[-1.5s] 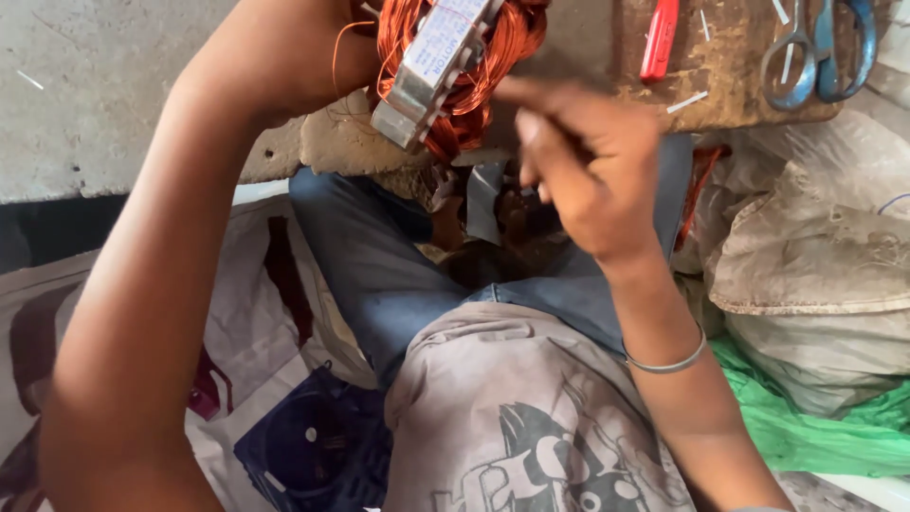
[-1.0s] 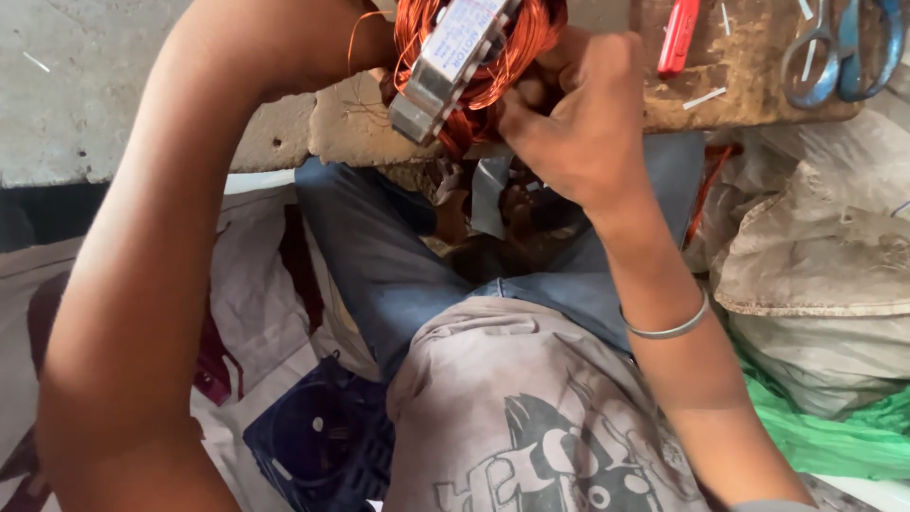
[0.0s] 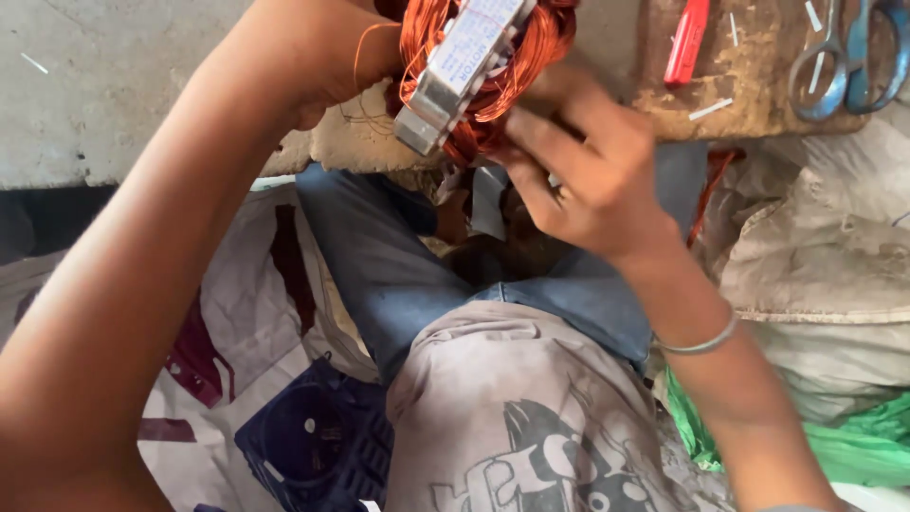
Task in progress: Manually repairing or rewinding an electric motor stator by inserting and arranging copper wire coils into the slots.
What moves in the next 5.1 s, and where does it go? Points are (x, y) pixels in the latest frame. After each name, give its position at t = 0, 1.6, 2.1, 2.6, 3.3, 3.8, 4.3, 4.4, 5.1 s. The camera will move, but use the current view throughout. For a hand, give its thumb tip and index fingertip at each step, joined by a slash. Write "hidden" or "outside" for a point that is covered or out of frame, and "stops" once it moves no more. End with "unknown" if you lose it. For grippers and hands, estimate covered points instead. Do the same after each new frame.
right hand: (521, 137)/(514, 118) (491, 73)/(503, 67) (509, 99)/(563, 68) (474, 83)/(513, 53) (532, 103)/(518, 99) (520, 128)/(515, 117) (548, 84)/(537, 84) (519, 67)/(514, 57) (495, 88)/(493, 66)

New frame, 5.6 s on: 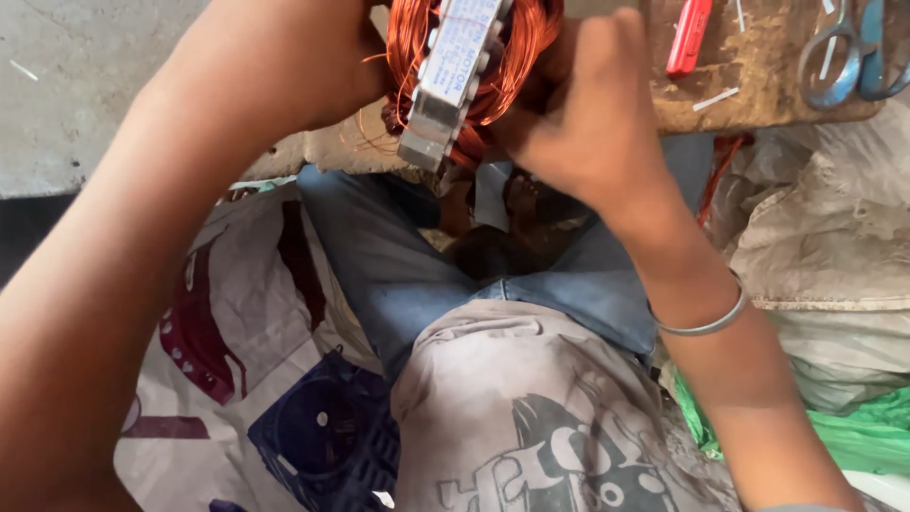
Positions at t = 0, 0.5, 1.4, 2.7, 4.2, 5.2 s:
motor stator with copper coils: (455, 60) (463, 57) (463, 64) (461, 56) (460, 60) (470, 47)
red-handled screwdriver: (688, 34) (688, 34) (688, 34) (688, 34) (688, 34) (772, 57)
left hand: (395, 67)/(379, 31) (437, 50)/(423, 17) (412, 56)/(408, 23) (409, 45)/(409, 28) unknown
right hand: (508, 102)/(551, 59) (527, 104)/(542, 87) (536, 134)/(521, 109) (465, 203)/(474, 138) (490, 183)/(496, 115) (745, 67)/(764, 50)

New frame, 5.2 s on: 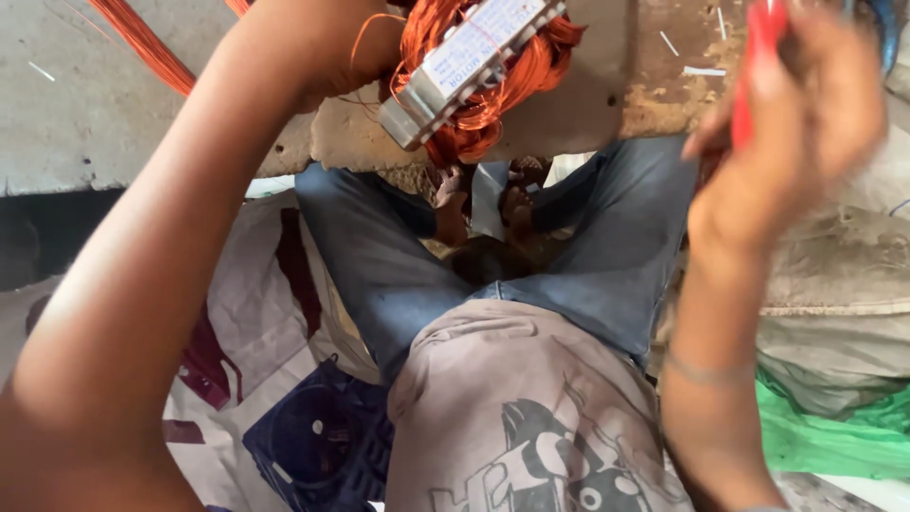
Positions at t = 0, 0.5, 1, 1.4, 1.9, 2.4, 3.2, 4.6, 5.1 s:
motor stator with copper coils: (469, 57) (478, 69) (483, 70) (483, 72) (486, 74) (486, 69) (480, 77) hidden hidden
red-handled screwdriver: (754, 64) (577, 214) (600, 232) (585, 200) (590, 200) (558, 189) (594, 221) (595, 201) (601, 196)
left hand: (404, 74)/(397, 60) (439, 56)/(413, 63) (420, 66)/(408, 82) (425, 68)/(402, 83) (408, 81)/(397, 88) (424, 57)/(402, 74) (411, 64)/(397, 75) unknown
right hand: (731, 75)/(748, 60) (555, 201)/(559, 173) (573, 201)/(574, 174) (556, 182)/(561, 159) (560, 179)/(558, 153) (558, 189)/(551, 175) (560, 191)/(562, 173) (558, 190)/(563, 150) (564, 185)/(564, 151)

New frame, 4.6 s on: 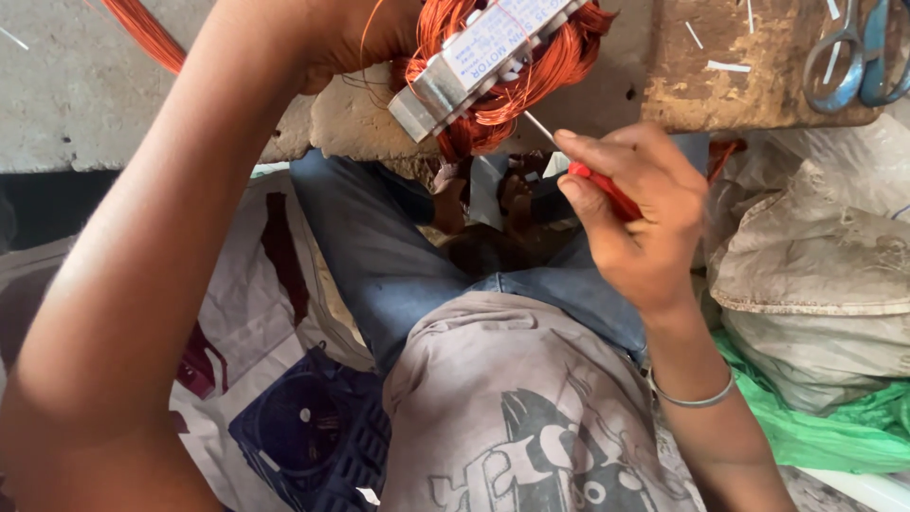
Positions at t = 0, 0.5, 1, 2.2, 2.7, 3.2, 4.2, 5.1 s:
motor stator with copper coils: hidden hidden (491, 50) (519, 51) (513, 49) (512, 54) (509, 54) (494, 63)
red-handled screwdriver: (607, 191) (613, 185) (611, 185) (736, 33) stops
right hand: (565, 178)/(574, 136) (571, 173)/(573, 137) (569, 177)/(569, 144) (505, 132)/(525, 131) (471, 184)/(505, 139) (505, 124)/(513, 121) (520, 134)/(517, 118) (509, 131)/(523, 144)

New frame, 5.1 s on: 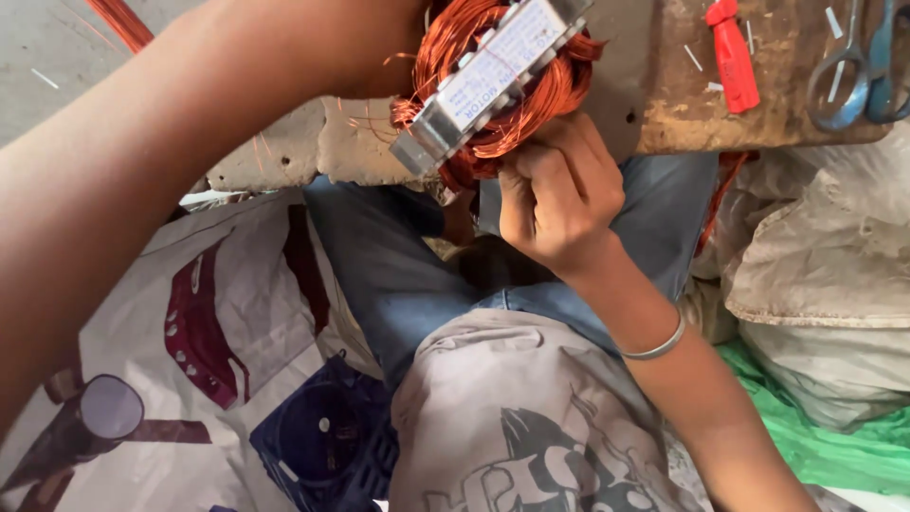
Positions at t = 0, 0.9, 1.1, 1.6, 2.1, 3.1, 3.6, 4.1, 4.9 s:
motor stator with copper coils: (495, 77) (494, 67) (490, 73) (503, 84) (475, 49) (483, 73) (485, 76) (487, 72) hidden
red-handled screwdriver: (734, 58) (734, 58) (734, 58) (734, 58) (730, 12) (555, 156) (613, 174) (552, 155) (575, 149)
left hand: (424, 74)/(403, 56) (451, 78)/(437, 68) (451, 92)/(439, 70) (464, 76)/(473, 55) (444, 57)/(434, 35) (441, 74)/(413, 97) (443, 83)/(428, 95) (421, 98)/(412, 110) unknown
right hand: (510, 145)/(523, 159) (510, 140)/(512, 134) (513, 135)/(515, 129) (529, 173)/(511, 134) (687, 15)/(742, 2) (550, 172)/(541, 129) (566, 164)/(556, 125) (564, 175)/(545, 127) (572, 168)/(551, 122)

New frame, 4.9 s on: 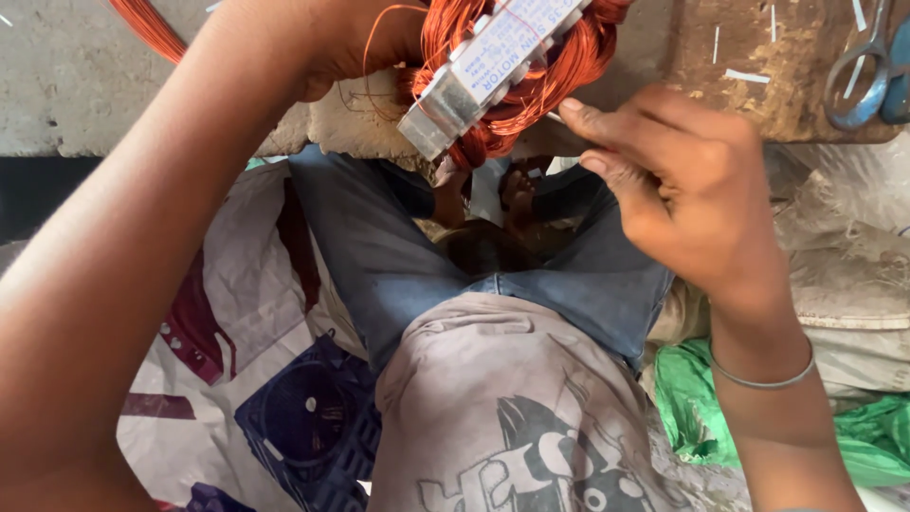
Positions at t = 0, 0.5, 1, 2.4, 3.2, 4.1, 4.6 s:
motor stator with copper coils: hidden hidden hidden (473, 56) (484, 54) (488, 48) (496, 56)
red-handled screwdriver: (597, 137) (560, 136) (561, 146) (610, 173) (754, 74) stops
right hand: (587, 157)/(570, 107) (565, 161)/(552, 116) (568, 158)/(554, 126) (574, 160)/(544, 119) (558, 129)/(567, 116) (511, 88)/(525, 101) (530, 109)/(580, 95)

